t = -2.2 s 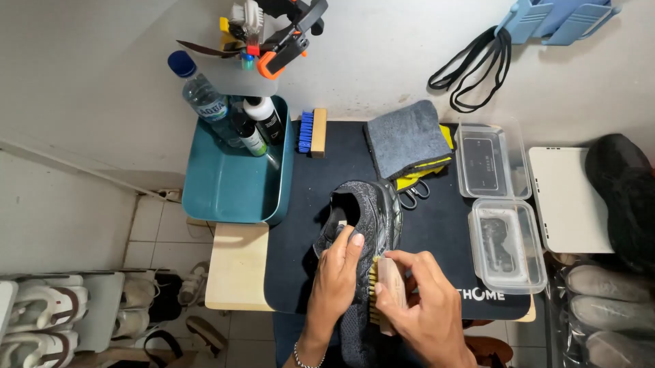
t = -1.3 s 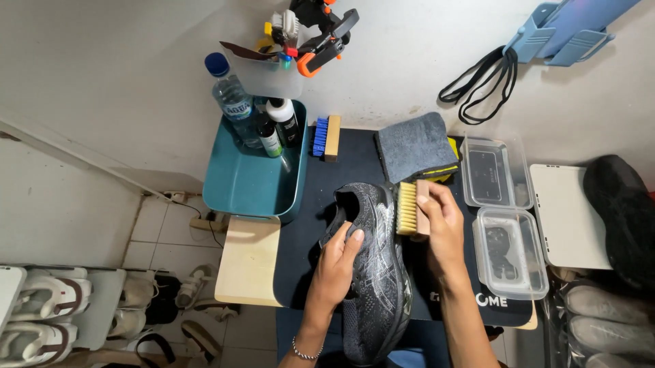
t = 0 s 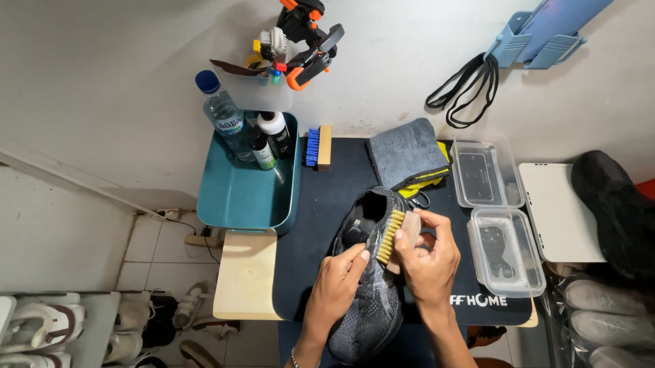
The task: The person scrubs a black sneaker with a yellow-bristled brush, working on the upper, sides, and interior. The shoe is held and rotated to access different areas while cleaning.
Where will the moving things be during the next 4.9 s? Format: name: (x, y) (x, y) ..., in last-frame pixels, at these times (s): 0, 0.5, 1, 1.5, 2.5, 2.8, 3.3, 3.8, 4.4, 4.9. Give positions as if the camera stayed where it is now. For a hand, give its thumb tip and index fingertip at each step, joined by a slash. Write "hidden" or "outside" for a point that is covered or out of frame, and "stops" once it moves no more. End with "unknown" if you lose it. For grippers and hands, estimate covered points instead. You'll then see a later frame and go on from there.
black knit sneaker: (370, 276) (385, 269) (387, 269) (379, 271) (401, 260) (401, 260) (401, 254) stops
yellow-bristled wooden brush: (398, 239) (413, 232) (406, 237) (399, 239) (415, 333) (455, 278) (432, 289) (432, 293) (430, 288) (425, 308)
left hand: (367, 252)/(358, 273) (382, 263)/(393, 248) (381, 256)/(398, 259) (363, 254)/(382, 253) (416, 264)/(408, 262) (416, 251)/(410, 250) (424, 251)/(418, 249) (419, 247)/(415, 245) (415, 239)/(413, 236) (413, 240)/(409, 233)
right hand: (400, 232)/(416, 214) (412, 224)/(430, 207) (404, 230)/(420, 211) (394, 231)/(410, 212) (409, 327)/(418, 305) (456, 269)/(476, 255) (428, 278)/(446, 263) (429, 283)/(446, 268) (427, 280)/(443, 262) (419, 298)/(431, 275)

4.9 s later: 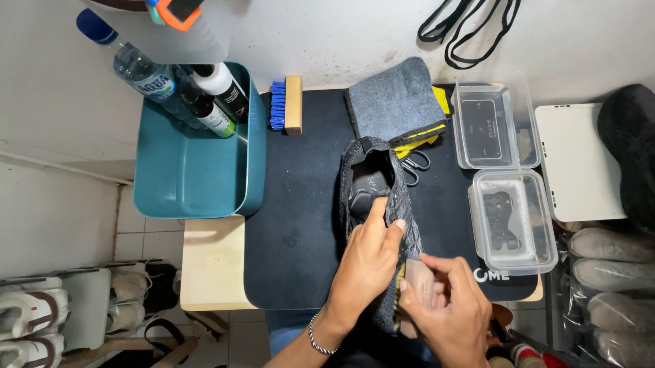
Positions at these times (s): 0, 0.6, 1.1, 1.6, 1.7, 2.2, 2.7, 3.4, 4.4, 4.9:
black knit sneaker: (383, 233) (373, 235) (363, 231) (359, 230) (361, 229) (359, 225) (355, 242) (342, 266) (341, 258) (346, 260)
yellow-bristled wooden brush: (413, 296) (477, 278) (452, 303) (435, 239) (443, 259) (419, 247) (467, 296) (460, 277) (387, 280) (389, 285)
left hand: (399, 220)/(396, 210) (372, 220)/(376, 208) (380, 257)/(372, 244) (377, 251)/(345, 272) (378, 249)/(348, 270) (389, 254)/(364, 274) (377, 253)/(375, 276) (359, 267)/(377, 278) (358, 258)/(386, 259) (345, 259)/(362, 248)
right hand: (407, 284)/(421, 258) (491, 267)/(512, 243) (457, 295)/(473, 266) (430, 228)/(444, 199) (438, 250)/(452, 218) (415, 237)/(425, 208) (462, 284)/(487, 260) (461, 267)/(490, 246) (390, 304)/(391, 275) (397, 306)/(399, 277)

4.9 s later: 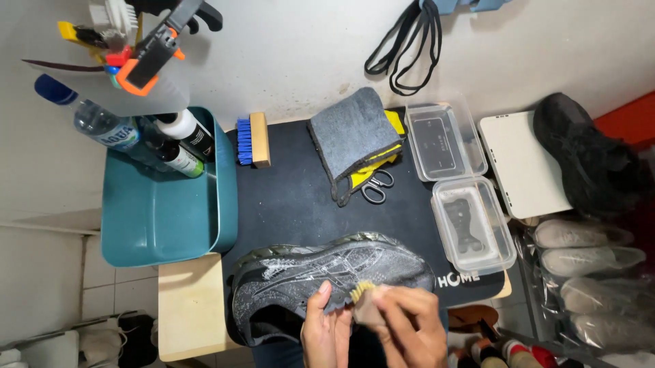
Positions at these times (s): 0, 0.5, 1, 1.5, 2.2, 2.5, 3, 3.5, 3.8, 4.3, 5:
black knit sneaker: (327, 284) (334, 298) (333, 291) (336, 287) (347, 287) (348, 289) (356, 294) (355, 289) stops
yellow-bristled wooden brush: (368, 304) (502, 239) (473, 221) (502, 226) (375, 262) (413, 334) (396, 330) (391, 293) (409, 343) (395, 319) (410, 341)
left hand: (326, 284)/(342, 270) (334, 308)/(352, 304) (324, 289)/(318, 286) (329, 311)/(325, 274) (350, 277)/(353, 264) (342, 271)/(345, 263) (369, 289)/(373, 257) (373, 286)/(374, 272) (374, 276)/(374, 285) (369, 277)/(372, 277) (363, 272)/(368, 282)
right hand: (377, 323)/(377, 294) (495, 241)/(524, 208) (461, 220)/(482, 203) (492, 219)/(521, 203) (368, 242)/(367, 224) (406, 319)/(403, 300) (388, 320)/(389, 299) (385, 276)/(390, 257) (402, 330)/(402, 310) (390, 310)/(390, 289) (401, 334)/(395, 310)

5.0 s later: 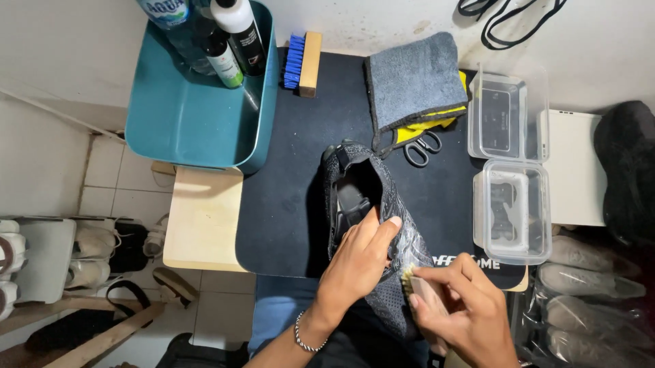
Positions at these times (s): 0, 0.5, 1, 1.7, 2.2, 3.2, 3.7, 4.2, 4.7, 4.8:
black knit sneaker: (381, 240) (377, 245) (379, 250) (385, 234) (379, 234) (365, 245) (367, 253) (362, 245) (355, 240) (354, 239)
yellow-bristled wooden brush: (424, 305) (451, 322) (454, 310) (450, 279) (420, 277) (426, 298) (405, 215) (410, 255) (402, 181) (397, 188)
left hand: (396, 225)/(395, 238) (406, 260)/(355, 253) (402, 247)/(359, 255) (415, 247)/(388, 270) (397, 232)/(402, 254) (382, 227)/(379, 242) (374, 225)/(371, 262) (354, 208)/(349, 248) (350, 204)/(310, 240) (342, 197)/(305, 222)
right hand: (415, 296)/(416, 272) (461, 297)/(445, 279) (465, 292)/(463, 264) (447, 261)/(467, 249) (410, 254)/(424, 238) (421, 290)/(423, 267) (404, 191)/(408, 173) (400, 229)/(398, 215) (406, 161)/(415, 142) (403, 168)/(404, 150)

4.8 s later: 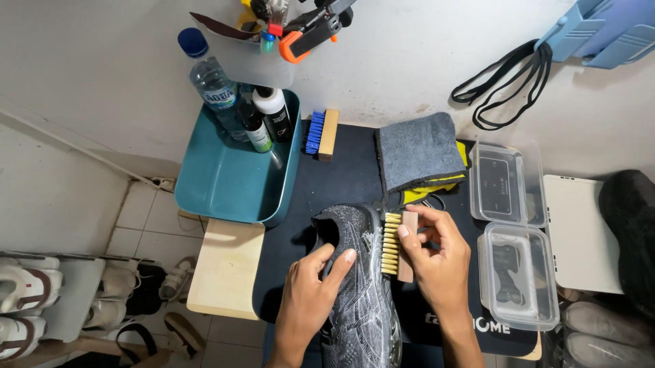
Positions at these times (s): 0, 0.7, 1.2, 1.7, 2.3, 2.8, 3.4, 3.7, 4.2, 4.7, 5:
black knit sneaker: (360, 291) (365, 293) (365, 294) (364, 294) (368, 289) (365, 288) (363, 288) (357, 287) (358, 298) (363, 316) (362, 317)
yellow-bristled wooden brush: (400, 245) (398, 212) (387, 232) (403, 222) (411, 224) (411, 228) (407, 239) (386, 301) (383, 273) (390, 266) (373, 279)
left hand: (351, 251)/(316, 273) (359, 234)/(348, 226) (353, 236)/(344, 231) (316, 261)/(350, 244) (344, 265)/(354, 273) (330, 257)/(355, 267) (349, 260)/(336, 290) (335, 254)/(349, 247) (349, 269)/(351, 247) (355, 258)/(393, 243) (354, 257)/(371, 245)
right hand: (405, 228)/(407, 211) (395, 195)/(400, 185) (388, 215)/(394, 201) (416, 208)/(410, 200) (425, 211)/(421, 203) (424, 215)/(419, 207) (417, 224)/(413, 210) (381, 278)/(379, 265) (379, 250)/(386, 241) (390, 243)/(395, 236) (366, 260)/(377, 247)

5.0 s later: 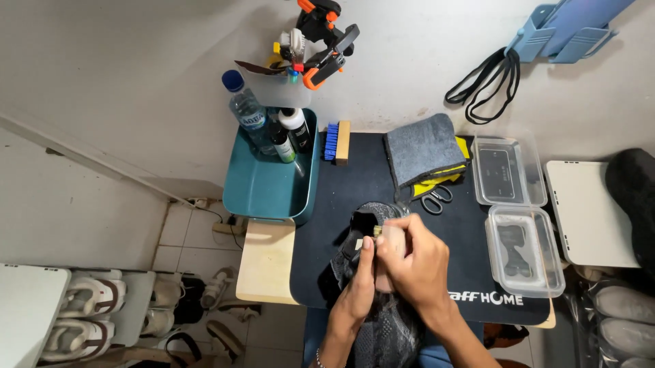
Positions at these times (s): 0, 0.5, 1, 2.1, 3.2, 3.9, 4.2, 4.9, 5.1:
black knit sneaker: (383, 290) (377, 274) (369, 274) (359, 271) (382, 269) (375, 278) (381, 262) (386, 250) (388, 253)
yellow-bristled wooden brush: (388, 256) (379, 296) (368, 298) (384, 257) (397, 239) (378, 268) (386, 252) (412, 254) (403, 250)
left hand: (371, 238)/(386, 232) (367, 260)/(373, 242) (344, 243)/(358, 236) (341, 225)/(351, 232) (386, 231)/(404, 228) (365, 233)/(371, 232) (373, 211)/(376, 207) (387, 224)/(387, 247) (377, 224)/(404, 231)
right hand: (381, 239)/(389, 230) (369, 279)/(378, 265) (363, 288)/(378, 263) (382, 239)/(397, 239) (392, 222)/(409, 219) (377, 250)/(387, 246) (384, 235)/(395, 231) (404, 242)/(413, 228) (395, 230)/(405, 221)

